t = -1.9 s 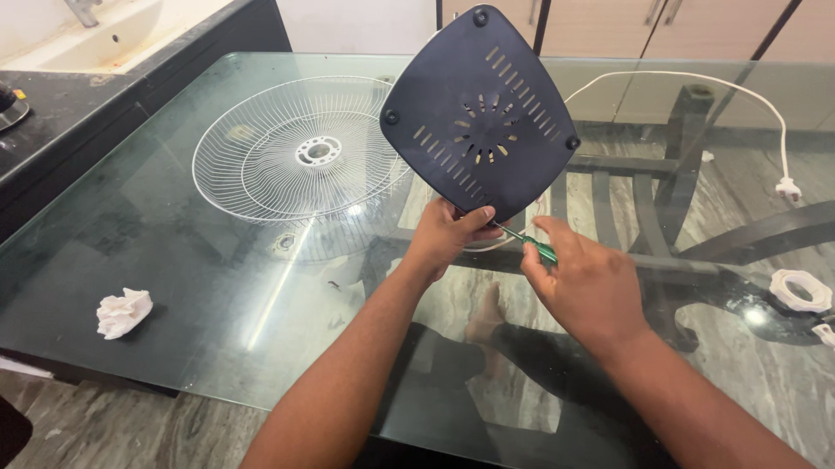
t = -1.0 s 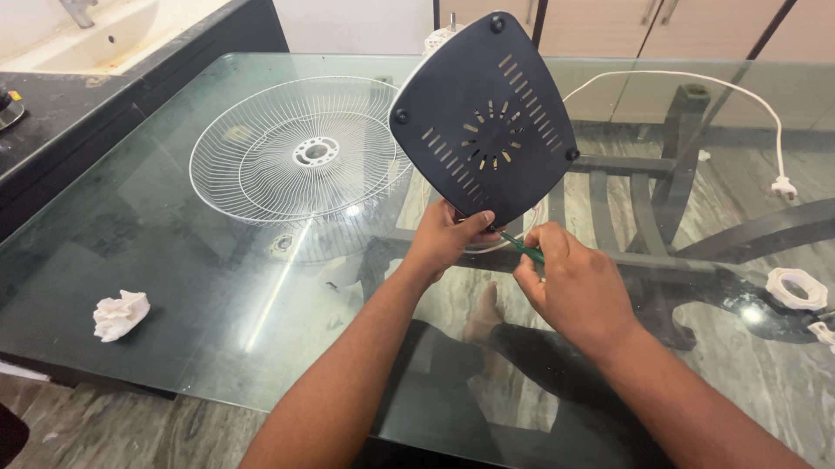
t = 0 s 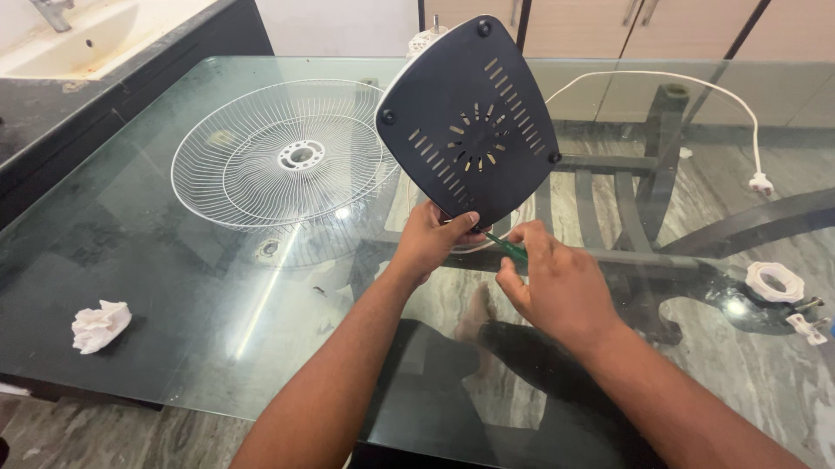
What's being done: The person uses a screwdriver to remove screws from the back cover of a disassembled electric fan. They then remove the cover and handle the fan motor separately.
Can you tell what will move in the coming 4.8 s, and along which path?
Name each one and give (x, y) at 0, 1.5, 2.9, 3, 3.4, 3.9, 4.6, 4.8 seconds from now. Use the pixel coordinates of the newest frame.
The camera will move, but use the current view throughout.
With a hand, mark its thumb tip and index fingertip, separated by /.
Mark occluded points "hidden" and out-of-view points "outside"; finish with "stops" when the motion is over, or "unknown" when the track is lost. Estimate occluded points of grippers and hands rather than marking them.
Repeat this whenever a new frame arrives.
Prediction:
green-handled screwdriver: (510, 249) (511, 246) (503, 249) (503, 248) (502, 250) (503, 248) (493, 247) (504, 251)
left hand: (473, 215)/(473, 203) (469, 203)/(477, 203) (459, 183)/(468, 188) stops
right hand: (505, 259)/(517, 238) (503, 252)/(516, 240) (501, 258)/(501, 242) (500, 259)/(500, 245) (495, 262)/(498, 248) (499, 259)/(513, 250) (495, 254)/(508, 255) (494, 253)/(505, 246)

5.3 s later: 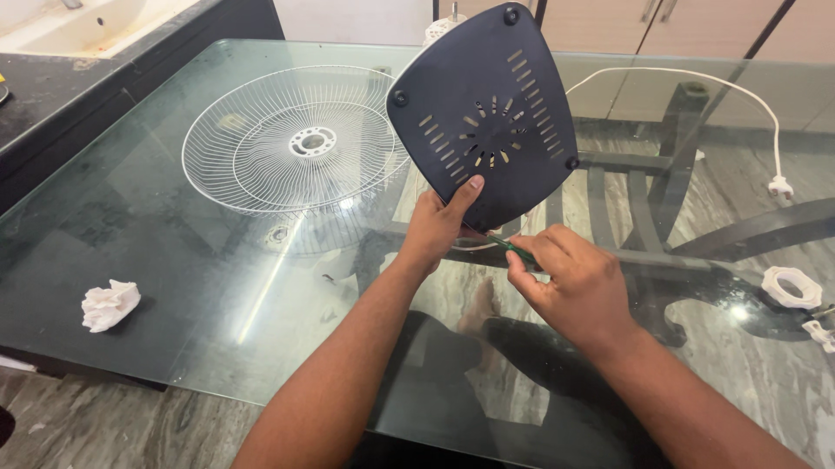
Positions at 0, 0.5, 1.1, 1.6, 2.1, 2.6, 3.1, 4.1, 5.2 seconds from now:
white fan base with black vented cover: (483, 117) (482, 116) (484, 119) (488, 119) (489, 123) (493, 125) (492, 126) (495, 130) (496, 109)
green-handled screwdriver: (517, 249) (519, 257) (516, 255) (518, 255) (513, 252) (511, 250) (506, 251) (500, 251) (536, 207)
right hand: (512, 257)/(514, 243) (509, 261)/(515, 244) (504, 261)/(512, 244) (503, 260)/(513, 246) (508, 261)/(518, 242) (502, 258)/(517, 251) (497, 259)/(520, 266) (495, 261)/(517, 268) (518, 244)/(512, 217)

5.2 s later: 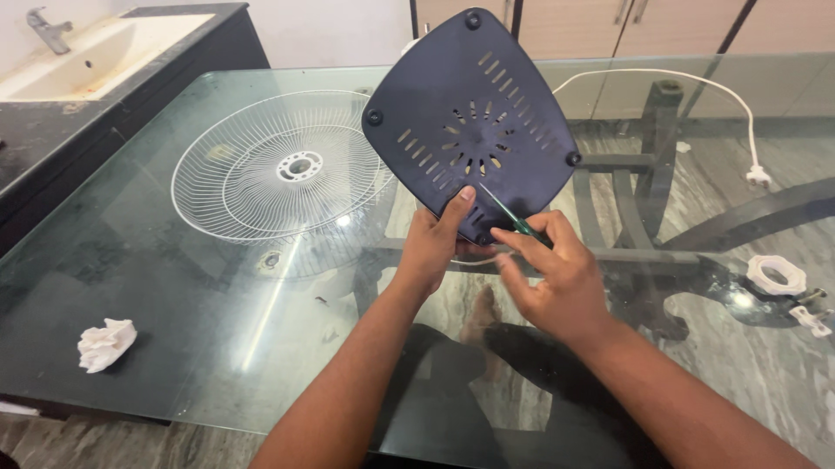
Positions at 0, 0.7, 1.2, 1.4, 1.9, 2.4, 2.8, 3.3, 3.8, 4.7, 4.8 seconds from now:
white fan base with black vented cover: (472, 126) (498, 135) (489, 134) (490, 133) (494, 131) (472, 128) (477, 131) (478, 132) (478, 134) (484, 146) (486, 150)
green-handled screwdriver: (518, 220) (502, 231) (512, 223) (512, 225) (515, 221) (524, 265) (523, 261) (521, 259) (521, 257) (506, 261) (499, 258)
left hand: (465, 191)/(479, 197) (485, 199)/(495, 219) (472, 198)/(491, 210) (474, 197)/(491, 211) (479, 198)/(497, 213) (460, 187)/(478, 195) (465, 192)/(482, 202) (465, 194)/(483, 206) (468, 196)/(486, 204) (472, 202)/(482, 215) (472, 206)/(480, 213)
right hand: (504, 258)/(496, 232) (491, 265)/(493, 244) (494, 265)/(497, 238) (492, 263)/(499, 245) (492, 262)/(504, 245) (500, 268)/(507, 236) (508, 259)/(509, 242) (502, 260)/(515, 246) (505, 259)/(515, 248) (500, 273)/(509, 256) (496, 269)/(507, 255)

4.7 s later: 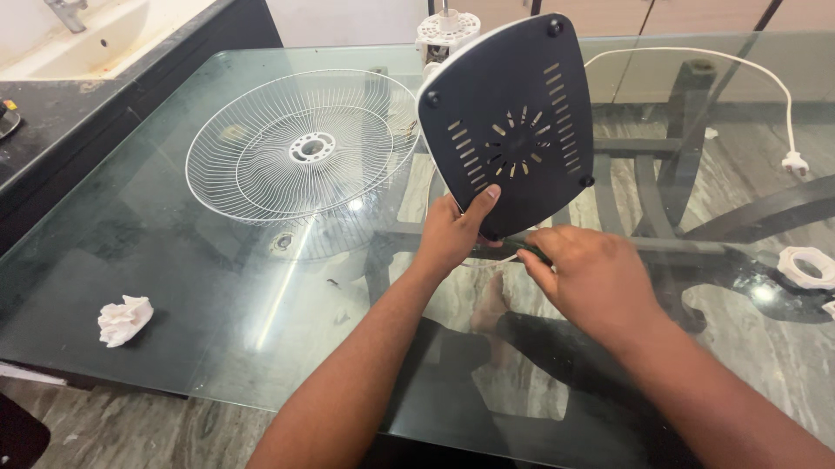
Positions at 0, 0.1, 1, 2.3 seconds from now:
white fan base with black vented cover: (508, 128) (509, 132) (508, 132) (521, 145)

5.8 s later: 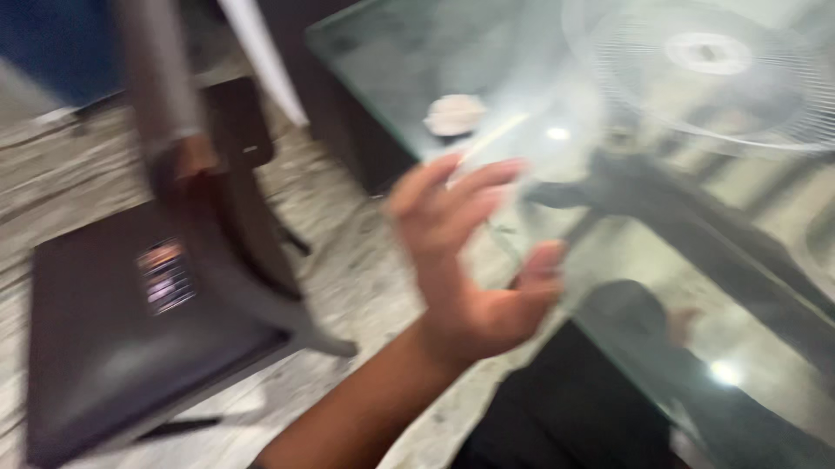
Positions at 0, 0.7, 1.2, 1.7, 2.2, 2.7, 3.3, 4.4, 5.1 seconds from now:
left hand: (552, 241)/(501, 192) outside outside outside outside outside outside outside outside
right hand: (823, 328)/(810, 337) outside outside outside outside outside outside outside outside

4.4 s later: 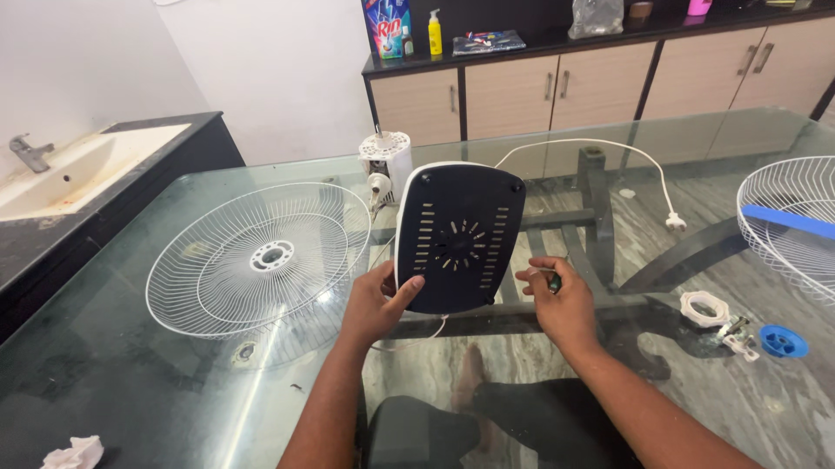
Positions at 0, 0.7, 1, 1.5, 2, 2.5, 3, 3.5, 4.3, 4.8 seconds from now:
white fan base with black vented cover: (458, 238) (492, 235) (495, 230) (493, 232) (493, 232) (492, 237) (491, 236) (493, 235) (493, 235) (476, 244)
green-handled screwdriver: (552, 280) (535, 287) (528, 288) (523, 284) (514, 296) (514, 298) (504, 292) stops
left hand: (421, 281)/(416, 270) (417, 269)/(399, 242) (427, 281)/(414, 264) (419, 269)/(419, 244) (422, 273)/(427, 248) (442, 282)/(432, 255) (437, 288)/(438, 257) (428, 293)/(432, 291) (405, 286)/(406, 283) (401, 287)/(401, 284)
right hand: (534, 272)/(533, 265) (512, 277)/(523, 264) (505, 285)/(509, 270) (512, 278)/(517, 253) (496, 294)/(497, 284) (499, 295)/(496, 283) (498, 296)/(488, 284) stops

